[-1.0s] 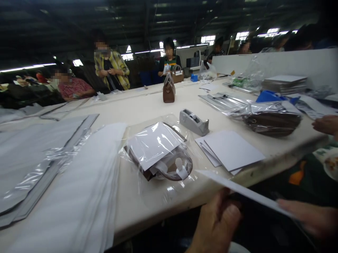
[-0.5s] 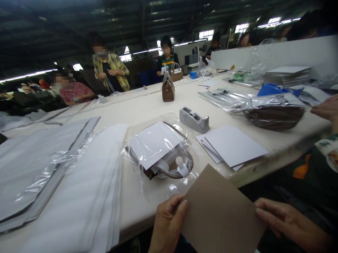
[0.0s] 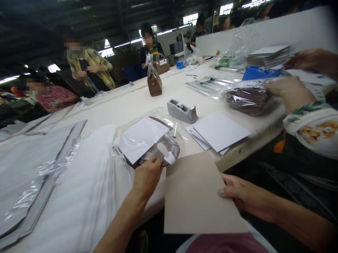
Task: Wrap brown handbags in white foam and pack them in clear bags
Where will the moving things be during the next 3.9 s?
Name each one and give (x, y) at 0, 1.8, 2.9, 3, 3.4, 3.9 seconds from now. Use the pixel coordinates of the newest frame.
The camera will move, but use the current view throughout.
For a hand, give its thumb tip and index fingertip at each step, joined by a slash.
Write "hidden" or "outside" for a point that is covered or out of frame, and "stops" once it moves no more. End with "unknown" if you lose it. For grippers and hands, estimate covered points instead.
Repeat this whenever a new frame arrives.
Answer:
brown handbag in clear plastic bag: (148, 144) (135, 137) (124, 134) (121, 133) (114, 125) (146, 165)
left hand: (160, 165)/(160, 164) (146, 148)/(146, 149) (104, 129)/(106, 124) (99, 124)/(102, 124) (38, 72)/(49, 75) (91, 116)/(97, 116)

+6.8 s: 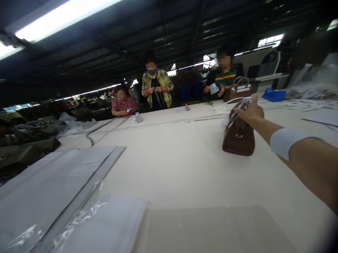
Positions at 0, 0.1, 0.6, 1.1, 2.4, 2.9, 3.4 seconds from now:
brown handbag: (239, 136) (237, 140) (210, 178) hidden hidden hidden hidden
right hand: (235, 111)/(252, 101) (234, 110)/(249, 104) (218, 116)/(229, 114) unknown

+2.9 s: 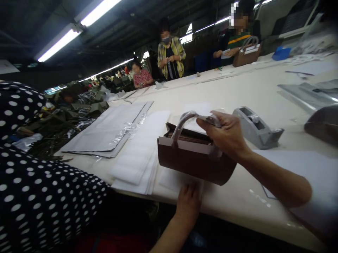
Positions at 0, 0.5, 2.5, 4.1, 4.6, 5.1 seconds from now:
brown handbag: (195, 156) (164, 167) (159, 150) (170, 163) (178, 153) (188, 166)
white foam sheet: (177, 181) (191, 130) (201, 115) (189, 165) (190, 132) (202, 183)
left hand: (199, 196)/(199, 187) (201, 203)/(198, 186) (148, 97)/(151, 94) (159, 200)/(161, 200) (169, 182)/(172, 182) (178, 169)/(181, 171)
right hand: (200, 121)/(213, 132) (169, 141)/(182, 145) (185, 93)/(186, 96) (184, 125)/(186, 125) (187, 121)/(189, 120) (193, 132)/(192, 129)

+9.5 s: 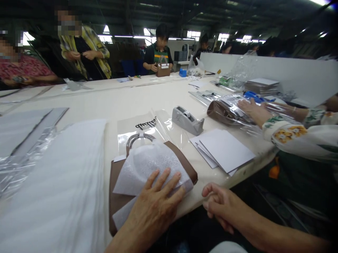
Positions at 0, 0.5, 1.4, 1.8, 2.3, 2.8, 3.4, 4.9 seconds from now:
brown handbag: (149, 183) (151, 181) (152, 182) (152, 182) (152, 181) (158, 185) (155, 181) (160, 170)
white foam sheet: (148, 172) (149, 170) (150, 169) (151, 169) (145, 172) (156, 183) (153, 177) (157, 171)
piece of clear tape: (203, 199) (179, 186) (185, 191) (187, 192) hidden hidden hidden hidden
left hand: (177, 201)/(186, 189) (176, 202)/(186, 191) (174, 200)/(181, 185) (177, 207)/(189, 195) (178, 210)/(184, 201) (124, 219)/(122, 206) (132, 201)/(133, 199) unknown
right hand: (203, 203)/(204, 198) (188, 188)/(180, 185) (193, 196)/(195, 201) (186, 197)/(191, 203) (177, 167)/(169, 154) (129, 191)/(142, 147) (140, 195)/(122, 203) (131, 149)/(133, 150)

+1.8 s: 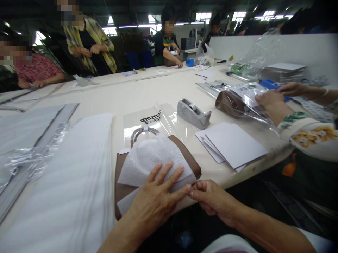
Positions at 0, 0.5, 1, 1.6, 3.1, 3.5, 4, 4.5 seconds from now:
brown handbag: (155, 174) (155, 174) (159, 178) (157, 174) (163, 163) (153, 165) (155, 177) (159, 175)
white foam sheet: (153, 162) (147, 165) (157, 176) (155, 169) (160, 164) (151, 162) (151, 172) (158, 171)
left hand: (179, 199)/(191, 189) (180, 203)/(186, 194) (127, 207)/(125, 195) (134, 192)/(135, 189) unknown
right hand: (188, 191)/(194, 196) (179, 161)/(171, 147) (130, 183)/(143, 140) (142, 186)/(125, 193) (134, 142)/(137, 143) (137, 200)/(120, 177) (143, 192)/(122, 193) (152, 219)/(131, 208)

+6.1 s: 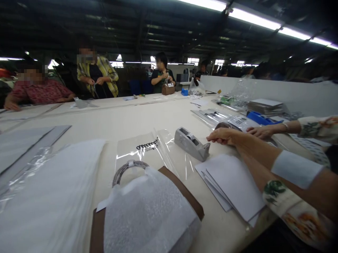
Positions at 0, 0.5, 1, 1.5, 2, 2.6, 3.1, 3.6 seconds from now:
brown handbag: hidden (147, 232) outside (132, 252) (140, 248) (150, 237) (157, 221) (220, 220)
white foam sheet: hidden (150, 232) outside (136, 244) (142, 244) (149, 230) (157, 221) (221, 228)
piece of clear tape: (208, 142) (197, 165) (176, 209) outside outside hidden hidden hidden

